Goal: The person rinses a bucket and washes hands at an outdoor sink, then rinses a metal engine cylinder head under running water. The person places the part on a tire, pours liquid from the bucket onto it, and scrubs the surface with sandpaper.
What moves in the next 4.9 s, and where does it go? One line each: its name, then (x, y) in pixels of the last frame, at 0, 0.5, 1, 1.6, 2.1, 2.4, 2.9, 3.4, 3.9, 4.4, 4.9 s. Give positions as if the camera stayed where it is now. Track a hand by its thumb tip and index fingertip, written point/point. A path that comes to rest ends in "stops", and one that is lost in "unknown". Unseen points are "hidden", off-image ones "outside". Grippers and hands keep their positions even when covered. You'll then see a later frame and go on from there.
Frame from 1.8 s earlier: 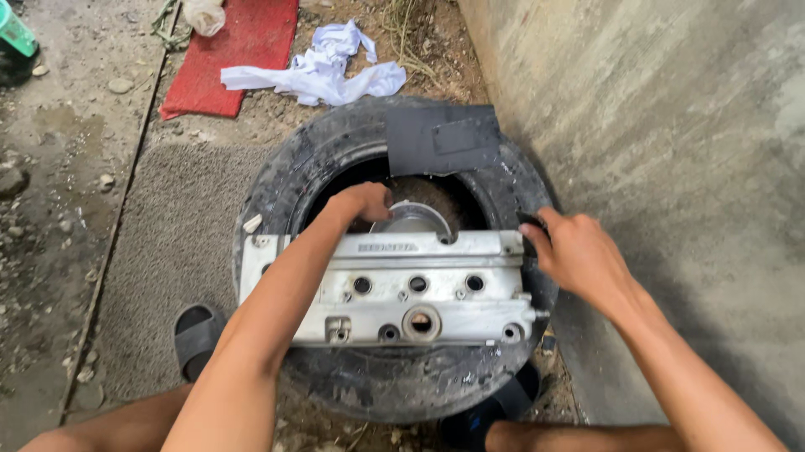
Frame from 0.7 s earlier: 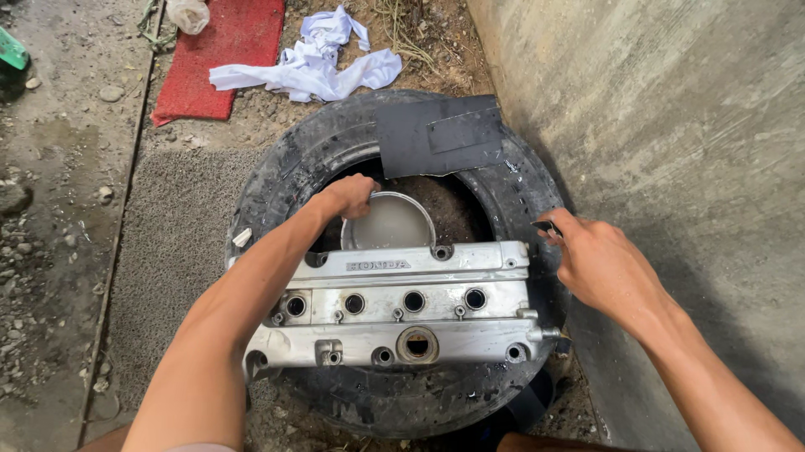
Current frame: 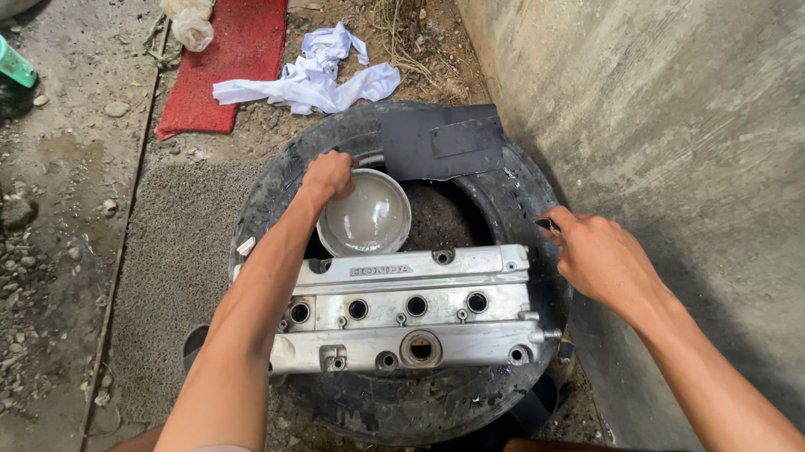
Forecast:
white plastic bucket: (364, 213) (390, 205) (380, 194) (333, 162) (232, 179) (178, 305) outside outside outside outside outside
small folded black sandpaper piece: (545, 223) (534, 232) (536, 232) (512, 169) (468, 147) (464, 154) (372, 163) (231, 361) (255, 362) (273, 363) hidden
left hand: (347, 181)/(359, 164) (376, 164)/(386, 154) (362, 151)/(373, 141) (306, 110)/(315, 90) (152, 119)/(177, 87) (116, 236)/(122, 195) outside/(113, 429) outside/(204, 451) outside/(238, 431) (255, 315)/(259, 294) (255, 333)/(263, 311)
right hand: (572, 249)/(550, 218) (558, 251)/(535, 228) (564, 255)/(536, 227) (509, 185)/(520, 164) (478, 152)/(483, 137) (467, 156)/(481, 137) (363, 174)/(372, 172) (229, 384)/(203, 386) (284, 445)/(288, 434) (270, 375)/(266, 369) (268, 317)/(254, 282)

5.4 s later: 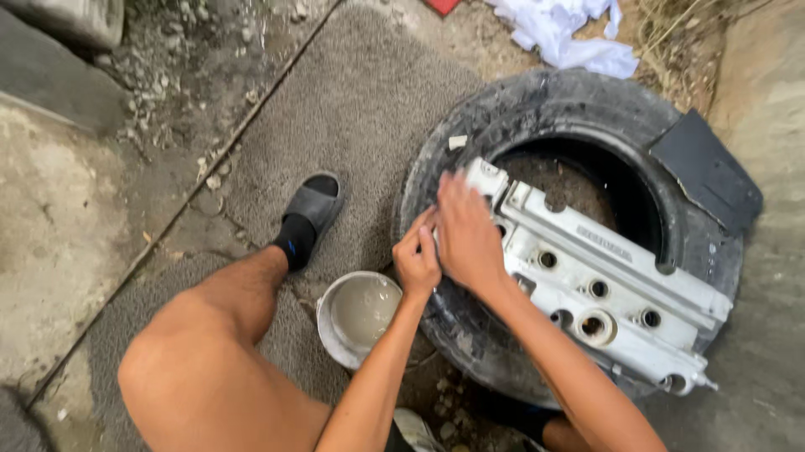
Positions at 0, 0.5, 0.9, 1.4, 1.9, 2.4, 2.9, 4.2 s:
silver Honda engine valve cover: (576, 276) (578, 276) (580, 273) (577, 274) (578, 270) (576, 273) (579, 266) (566, 256)
left hand: (424, 225)/(435, 211) (423, 224)/(432, 210) (421, 224)/(432, 208) (419, 219)/(432, 204) (423, 221)/(434, 202) (422, 220)/(435, 203) (428, 220)/(443, 200) (417, 206)/(449, 200)
right hand: (454, 199)/(458, 164) (473, 191)/(486, 157) (464, 194)/(481, 159) (458, 213)/(469, 175) (455, 219)/(454, 179) (460, 213)/(459, 177) (447, 257)/(436, 217) (461, 250)/(441, 231)

